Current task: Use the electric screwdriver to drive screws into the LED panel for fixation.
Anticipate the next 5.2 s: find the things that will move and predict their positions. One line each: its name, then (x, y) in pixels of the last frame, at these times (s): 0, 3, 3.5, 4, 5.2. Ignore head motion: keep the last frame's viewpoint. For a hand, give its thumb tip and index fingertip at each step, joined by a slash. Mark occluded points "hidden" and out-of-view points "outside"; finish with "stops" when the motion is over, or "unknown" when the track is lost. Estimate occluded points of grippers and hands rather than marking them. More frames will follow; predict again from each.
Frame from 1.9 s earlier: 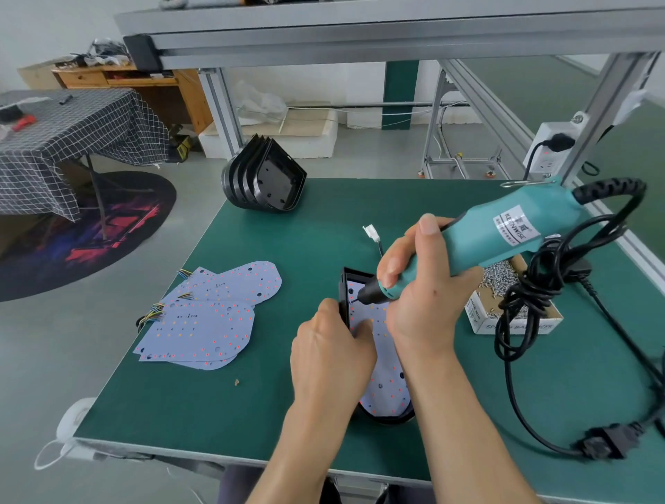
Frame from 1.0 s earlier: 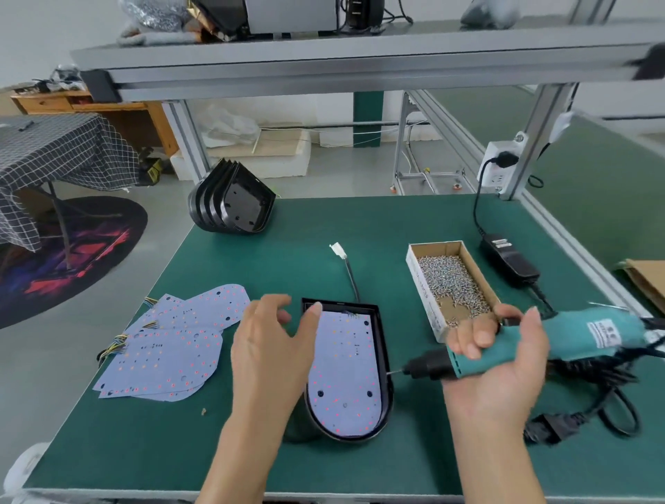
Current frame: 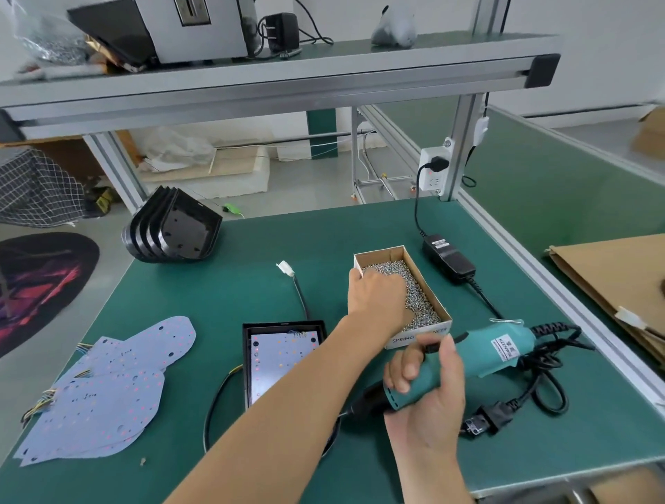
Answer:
teal electric screwdriver: (455, 365) hidden (435, 296) (400, 286) (395, 286)
black housing with fitted LED panel: (285, 374) (285, 374) (285, 374) (288, 391) (289, 389)
small silver screw: hidden (312, 384) (315, 345) (304, 352) (305, 350)
left hand: (401, 302)/(389, 298) (303, 369)/(299, 404) (260, 354)/(223, 339) (275, 364)/(250, 376) (275, 359)/(252, 365)

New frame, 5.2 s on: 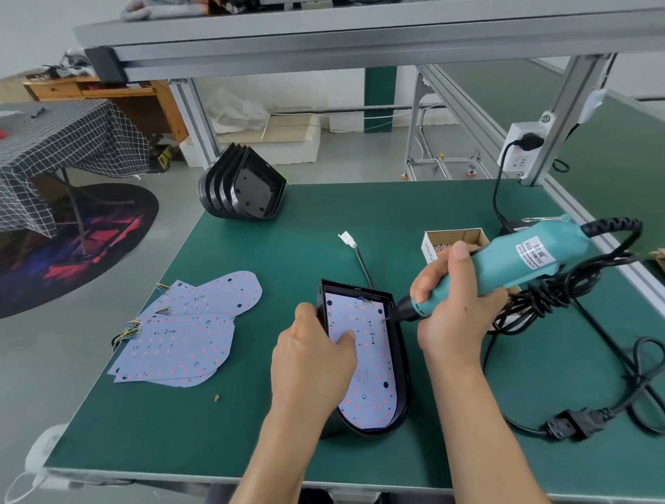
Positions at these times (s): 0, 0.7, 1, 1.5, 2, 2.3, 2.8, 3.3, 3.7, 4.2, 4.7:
teal electric screwdriver: (494, 267) (496, 267) (499, 266) (499, 262) (508, 263) (510, 266) (509, 265) (473, 285) (404, 335) (410, 335) hidden
black housing with fitted LED panel: (364, 356) (365, 357) (365, 356) (364, 360) (365, 360) (365, 361) (365, 360) (339, 352) (305, 358) (290, 384) (300, 402)
left hand: (345, 325)/(322, 327) (347, 324)/(323, 325) (348, 323)/(325, 321) (346, 325)/(323, 329) (350, 326)/(329, 322) (349, 326)/(328, 322) (348, 327)/(327, 322) (322, 323)/(313, 321) (290, 322)/(279, 308) (288, 341)/(276, 319) (302, 356)/(285, 322)
right hand: (452, 247)/(445, 263) (455, 247)/(453, 263) (458, 247)/(452, 265) (463, 240)/(452, 248) (464, 241)/(459, 257) (465, 243)/(465, 256) (462, 242)/(462, 255) (466, 260)/(451, 269) (385, 336)/(411, 336) (403, 328)/(411, 291) (349, 294)/(339, 260)

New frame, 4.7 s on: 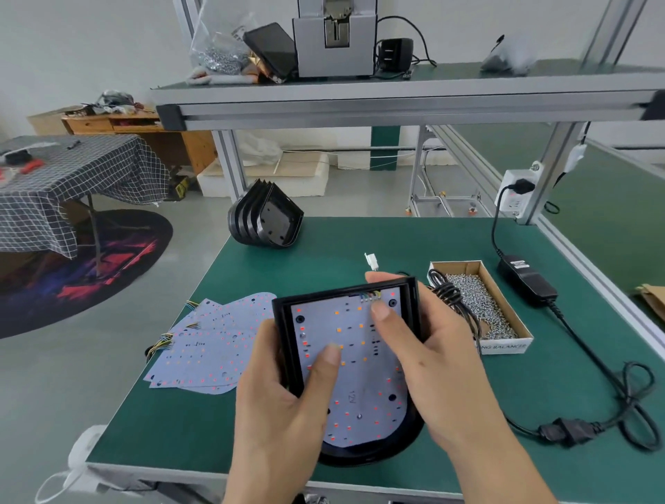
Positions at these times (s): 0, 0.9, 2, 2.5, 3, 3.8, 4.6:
black housing with fitted LED panel: (350, 369) (424, 341) (331, 334) (481, 359) outside hidden hidden
left hand: (336, 354)/(325, 324) (293, 331)/(302, 317) (279, 384)/(316, 387) (396, 328)/(400, 307) outside unknown
right hand: (375, 303)/(367, 277) (431, 354)/(413, 329) (335, 349)/(332, 335) (511, 369)/(479, 328) outside unknown

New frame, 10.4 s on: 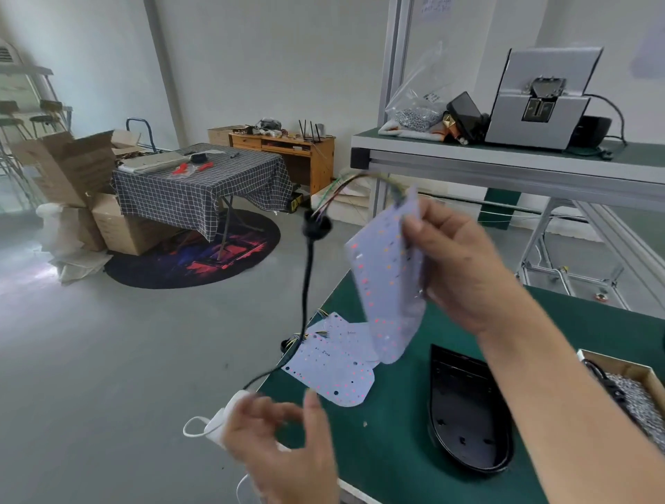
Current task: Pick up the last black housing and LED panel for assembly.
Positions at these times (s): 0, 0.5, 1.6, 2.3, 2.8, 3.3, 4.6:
empty black housing: (470, 410) (470, 410) (470, 410) (471, 414) (495, 421) (520, 433) (567, 375)
white LED panel with cable: (390, 275) hidden (582, 466) (563, 425) (553, 427) (594, 456) outside
left hand: (309, 390)/(257, 383) (340, 349)/(333, 319) (494, 305)/(497, 343) (442, 384)/(428, 385) (467, 380)/(457, 372) (490, 392)/(481, 375) (509, 442)/(499, 430)

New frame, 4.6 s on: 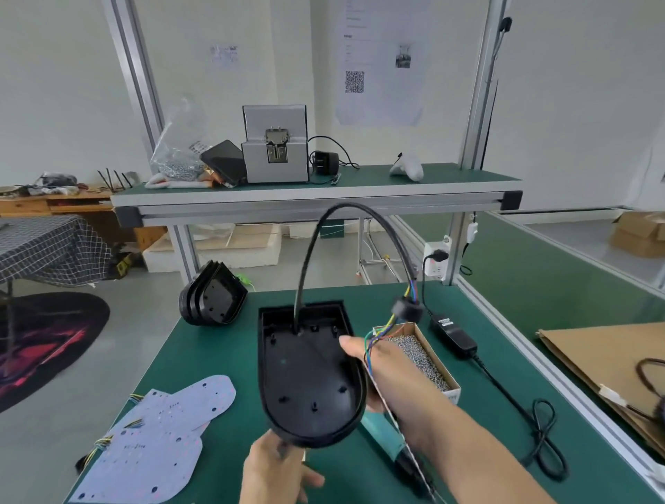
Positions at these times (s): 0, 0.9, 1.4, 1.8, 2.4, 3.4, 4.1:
empty black housing: (311, 372) (257, 351) (261, 361) (263, 361) (271, 362) (280, 388) (277, 392)
white LED panel with cable: (397, 428) (329, 369) (349, 407) (320, 438) (307, 438) (318, 463) (337, 463)
left hand: (320, 441)/(311, 435) (249, 357)/(253, 358) (242, 354)/(259, 354) (268, 376)/(274, 381) (261, 355)/(257, 350) (272, 378)/(283, 370) (284, 380)/(295, 365)
right hand: (339, 343)/(353, 374) (290, 323)/(321, 330) (281, 327)/(291, 330) (297, 346)/(311, 366) (315, 333)/(312, 346) (301, 355)/(302, 336) (293, 341)/(296, 342)

